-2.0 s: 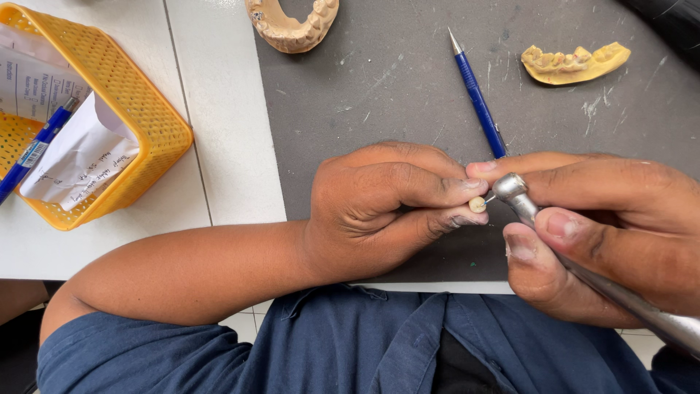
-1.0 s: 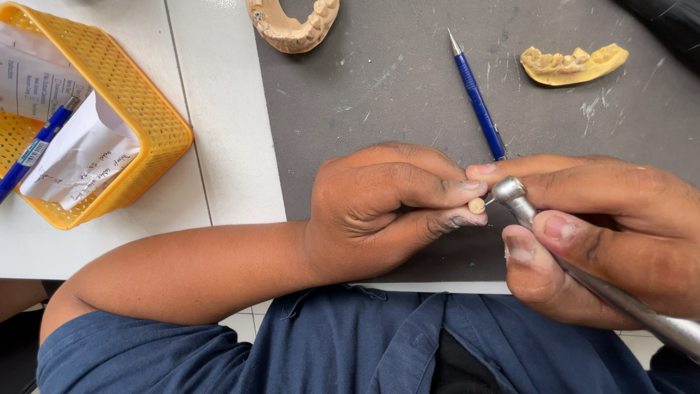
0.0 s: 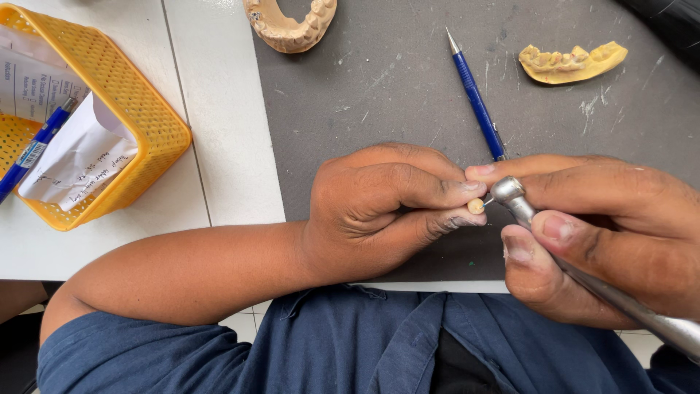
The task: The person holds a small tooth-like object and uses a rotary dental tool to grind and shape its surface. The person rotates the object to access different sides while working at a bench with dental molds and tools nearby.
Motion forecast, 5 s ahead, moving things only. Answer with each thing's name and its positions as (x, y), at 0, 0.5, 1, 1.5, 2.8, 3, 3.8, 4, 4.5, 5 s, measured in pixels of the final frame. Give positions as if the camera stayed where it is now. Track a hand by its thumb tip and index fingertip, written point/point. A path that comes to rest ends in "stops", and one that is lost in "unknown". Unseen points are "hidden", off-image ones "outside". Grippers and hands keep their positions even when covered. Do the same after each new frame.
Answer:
right hand: (511, 237)/(523, 219) (513, 228)/(525, 213) (513, 238)/(523, 218) (515, 240)/(522, 220) (509, 231)/(534, 222) (506, 230)/(535, 227) (513, 228)/(541, 229) (513, 229)/(537, 229) stops

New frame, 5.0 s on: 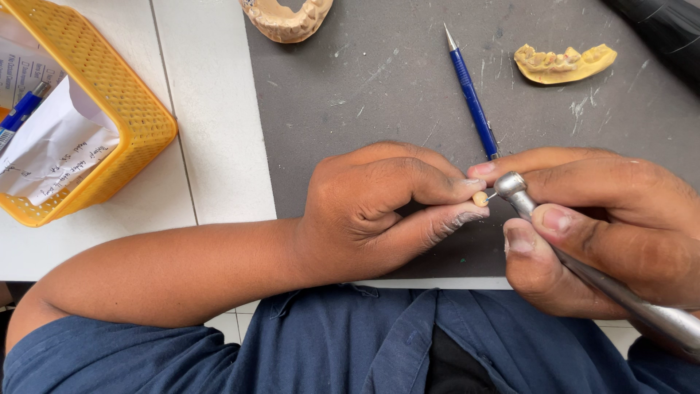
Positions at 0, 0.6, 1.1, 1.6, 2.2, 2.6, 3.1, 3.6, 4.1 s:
right hand: (511, 223)/(531, 226) (509, 228)/(529, 221) (513, 230)/(538, 219) (511, 229)/(535, 218) (514, 236)/(550, 209) (509, 239)/(548, 219) stops

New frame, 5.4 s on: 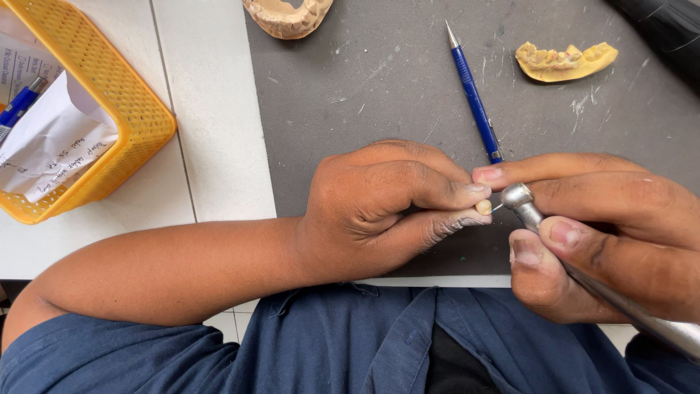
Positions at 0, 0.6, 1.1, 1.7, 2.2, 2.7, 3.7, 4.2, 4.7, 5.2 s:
silver dental handpiece: (603, 289) (601, 287) (610, 285) (603, 287) (599, 292) (597, 291) (606, 288) (607, 280) stops
right hand: (511, 238)/(552, 225) (509, 240)/(551, 219) (526, 230)/(551, 208) (515, 239)/(551, 215) (510, 241)/(555, 227) (503, 247)/(542, 229) (514, 237)/(552, 213) (524, 229)/(543, 202) (528, 231)/(536, 218) (527, 231)/(552, 205)

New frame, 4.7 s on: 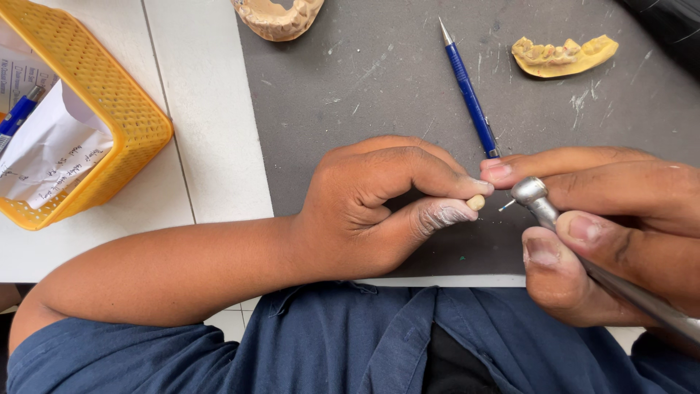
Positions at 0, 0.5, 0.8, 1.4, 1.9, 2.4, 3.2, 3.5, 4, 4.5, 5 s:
silver dental handpiece: (617, 285) (613, 282) (605, 285) (594, 287) (588, 287) (620, 280) (612, 280) (609, 282) (604, 282) stops
left hand: (466, 214)/(472, 196) (470, 212)/(474, 198) (470, 219)/(473, 205) (468, 216)/(472, 201) (464, 210)/(469, 197) (472, 209)/(480, 192) (476, 215)/(478, 204) (475, 215)/(477, 204) stops
right hand: (527, 232)/(535, 219) (526, 232)/(551, 206) (516, 235)/(555, 208) (512, 240)/(539, 225) (507, 239)/(533, 217) (531, 227)/(536, 203) (518, 231)/(562, 214) (518, 232)/(562, 217) (515, 234)/(562, 219) (516, 234)/(546, 216) (515, 238)/(550, 223)

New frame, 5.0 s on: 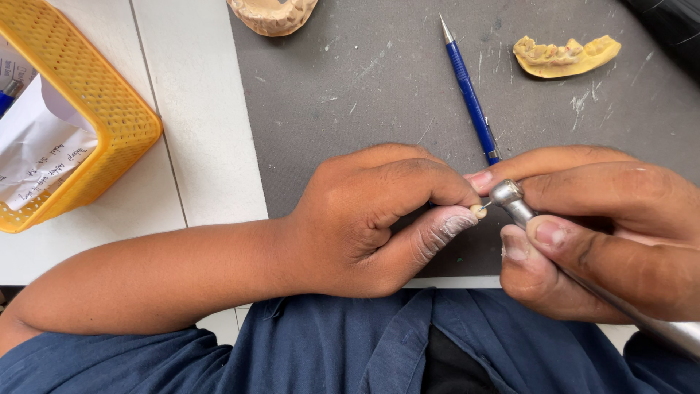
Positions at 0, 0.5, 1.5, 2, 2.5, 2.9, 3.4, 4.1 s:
small ivory tooth crown: (478, 211) (478, 201) (473, 184) (472, 198) stops
silver dental handpiece: (595, 288) (609, 280) (606, 283) (601, 283) (586, 290) (582, 289) (582, 290) (576, 287)
left hand: (469, 219)/(470, 211) (466, 219)/(469, 202) (460, 210)/(453, 195) (460, 227)/(449, 209) (464, 234)/(453, 216) stops
right hand: (510, 239)/(544, 225) (520, 227)/(538, 213) (526, 231)/(554, 229) (524, 232)/(544, 232) (517, 243)/(532, 251) (511, 240)/(506, 245) (513, 247)/(518, 252) (517, 228)/(486, 225)

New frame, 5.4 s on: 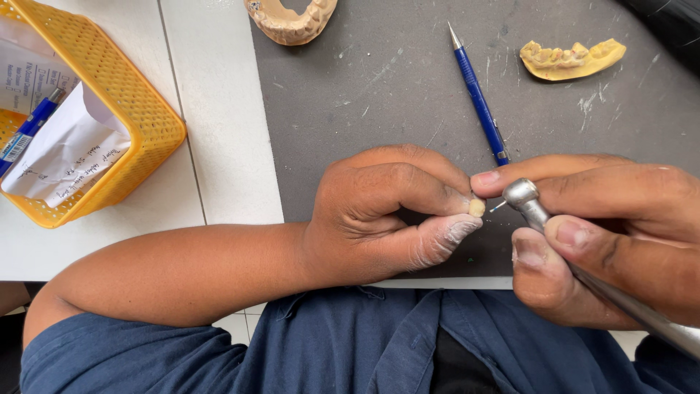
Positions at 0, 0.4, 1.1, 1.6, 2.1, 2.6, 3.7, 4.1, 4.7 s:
small ivory tooth crown: (476, 207) (479, 204) (480, 208) (481, 209) (478, 209) (477, 207) (474, 222) (473, 227) (474, 228)
silver dental handpiece: (606, 290) (606, 294) (596, 293) (590, 292) (589, 293) (588, 294) (598, 298) (588, 302) (583, 303)
left hand: (460, 237)/(458, 217) (458, 225)/(457, 215) (460, 226)/(456, 218) (461, 227)/(458, 222) (457, 227)/(456, 220) (459, 226)/(455, 221) (452, 217)/(451, 232) stops
right hand: (529, 242)/(525, 250) (520, 247)/(540, 223) (516, 244)/(535, 226) (508, 249)/(538, 226) (508, 252)/(542, 226) (508, 254)/(539, 230) (517, 255)/(527, 240) (512, 268)/(530, 241) (506, 269)/(522, 243)

